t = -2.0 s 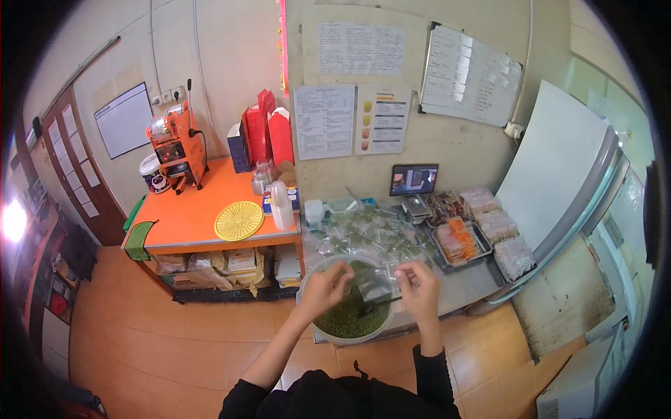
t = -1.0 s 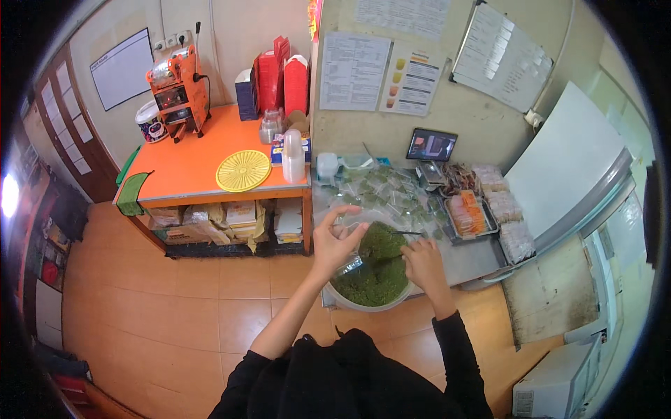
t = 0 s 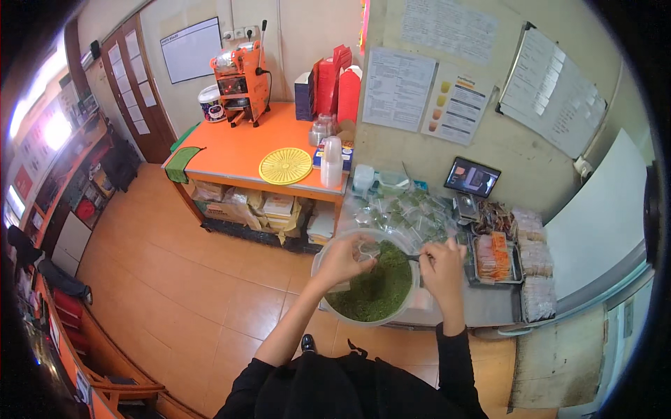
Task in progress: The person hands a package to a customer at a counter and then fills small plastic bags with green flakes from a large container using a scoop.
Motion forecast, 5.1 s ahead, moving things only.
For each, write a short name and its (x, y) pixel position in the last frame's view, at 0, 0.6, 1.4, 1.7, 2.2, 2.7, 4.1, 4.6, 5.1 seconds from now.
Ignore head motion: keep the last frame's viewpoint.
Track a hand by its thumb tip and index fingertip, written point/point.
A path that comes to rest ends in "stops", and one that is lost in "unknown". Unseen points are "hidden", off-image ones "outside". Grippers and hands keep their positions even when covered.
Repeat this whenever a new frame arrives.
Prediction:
black scoop: (411, 257) (396, 264) hidden hidden hidden hidden hidden hidden hidden
stack of empty plastic bags: (340, 286) (348, 284) (359, 282) (362, 280) hidden hidden hidden hidden hidden
left hand: (373, 262)/(369, 240) (373, 251)/(364, 235) (370, 242)/(370, 241) (373, 241)/(373, 239) (373, 250)/(371, 250) (374, 245)/(375, 246) (339, 221)/(348, 231) (366, 245)/(364, 238) (380, 255)/(377, 257)
right hand: (423, 255)/(423, 256) (404, 271)/(406, 267) (387, 245)/(389, 241) (389, 246)/(390, 241) (378, 251)/(382, 251) (373, 248)/(380, 253) (394, 249)/(392, 242) (400, 256)/(404, 257) (384, 276)/(386, 276)

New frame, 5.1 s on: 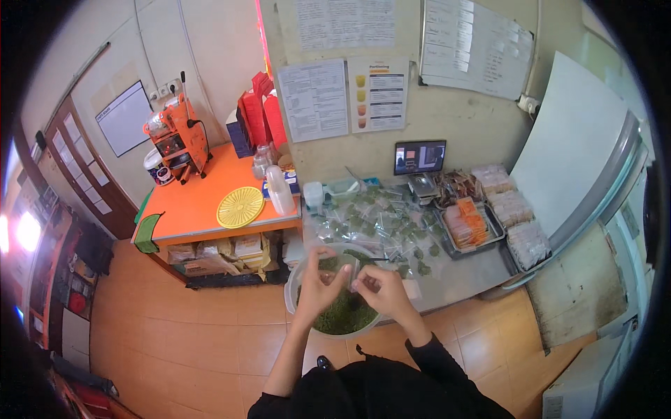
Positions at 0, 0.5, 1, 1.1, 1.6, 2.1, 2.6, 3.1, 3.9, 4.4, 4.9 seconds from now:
black scoop: hidden hidden (354, 298) (355, 297) (359, 293) (349, 288) (362, 260) (354, 278) hidden hidden hidden
small clear plastic bag: (347, 272) (346, 273) (349, 273) (347, 275) (308, 271) (300, 270) (320, 277) (320, 272) (339, 279) (339, 284) (352, 242)
left hand: (344, 266)/(342, 269) (338, 280)/(331, 281) (324, 269)/(318, 260) (348, 284)/(338, 263) (319, 273)/(310, 261) (314, 268)/(303, 256) (330, 286)/(319, 267) (329, 279)/(317, 266) (332, 274)/(329, 270) (330, 276)/(328, 275) (314, 262)/(308, 258)
right hand: (355, 284)/(357, 284) (360, 275)/(364, 275) (373, 265)/(373, 264) (368, 269)/(368, 266) (370, 293)/(366, 287) (354, 284)/(355, 285) (372, 255)/(373, 256) (364, 282)/(362, 275) (348, 275)/(352, 272) (345, 280)/(349, 276) (365, 239)/(366, 235)

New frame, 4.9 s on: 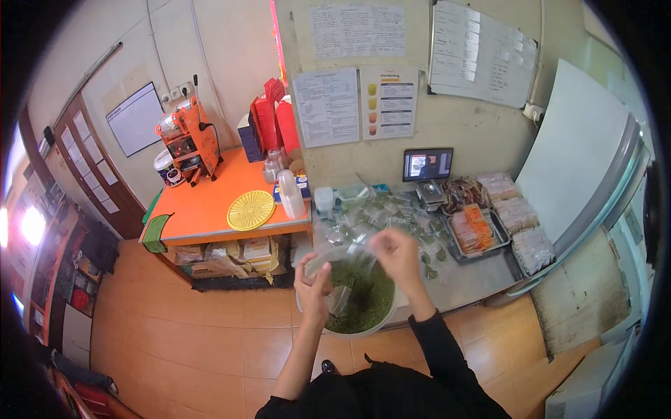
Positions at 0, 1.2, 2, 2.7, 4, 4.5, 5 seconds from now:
black scoop: hidden hidden (361, 287) (355, 282) (365, 261) (364, 281) (362, 299)
stack of empty plastic bags: (338, 301) (354, 267) hidden hidden hidden hidden hidden
small clear plastic bag: hidden (362, 277) (354, 268) (303, 276) (329, 272) (343, 273) (342, 276)
left hand: (325, 263)/(319, 259) (360, 275)/(356, 279) (339, 273)/(331, 256) (316, 274)/(305, 259) (337, 281)/(324, 266) (343, 281)/(338, 272) (331, 276)/(330, 275)
right hand: (375, 241)/(376, 237) (363, 283)/(366, 282) (377, 260)/(377, 258) (367, 280)/(364, 275) (377, 270)/(375, 259) (355, 269)/(358, 265) (354, 269)/(359, 267)

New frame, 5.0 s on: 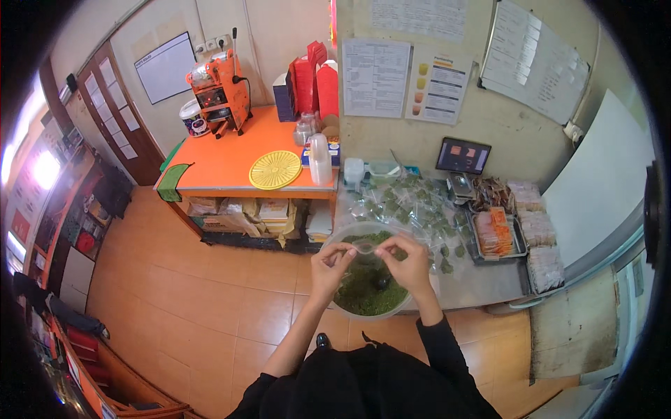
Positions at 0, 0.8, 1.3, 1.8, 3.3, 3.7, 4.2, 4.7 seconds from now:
black scoop: (384, 281) (384, 281) (384, 281) hidden hidden (387, 278) (370, 257) (371, 263)
small clear plastic bag: hidden hidden hidden hidden (370, 257) (329, 247) (319, 252) (322, 249)
left hand: (353, 252)/(353, 250) (361, 256)/(359, 254) (353, 249)/(354, 246) (317, 231)/(328, 236) (379, 267)/(371, 234) (343, 251)/(328, 229) (334, 252)/(321, 233) (337, 254)/(321, 232)
right hand: (380, 249)/(385, 248) (370, 257)/(374, 254) (386, 260)/(390, 257) (361, 263)/(370, 259) (385, 250)/(385, 246) (401, 273)/(397, 270) (379, 252)/(371, 247) (378, 259)/(379, 257)

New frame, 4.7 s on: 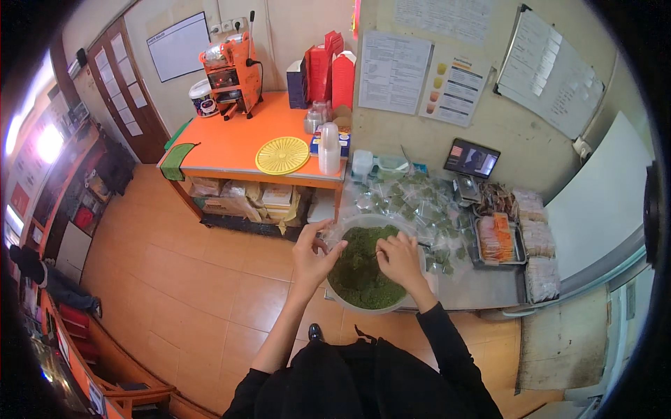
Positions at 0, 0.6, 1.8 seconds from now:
black scoop: (375, 257) (386, 244) hidden
small clear plastic bag: (328, 238) (368, 251) (364, 260)
left hand: (343, 245)/(328, 221) (376, 254)/(368, 228) (358, 257)/(357, 256)
right hand: (382, 253)/(383, 252) (396, 241)/(394, 231) (369, 258)/(373, 256)

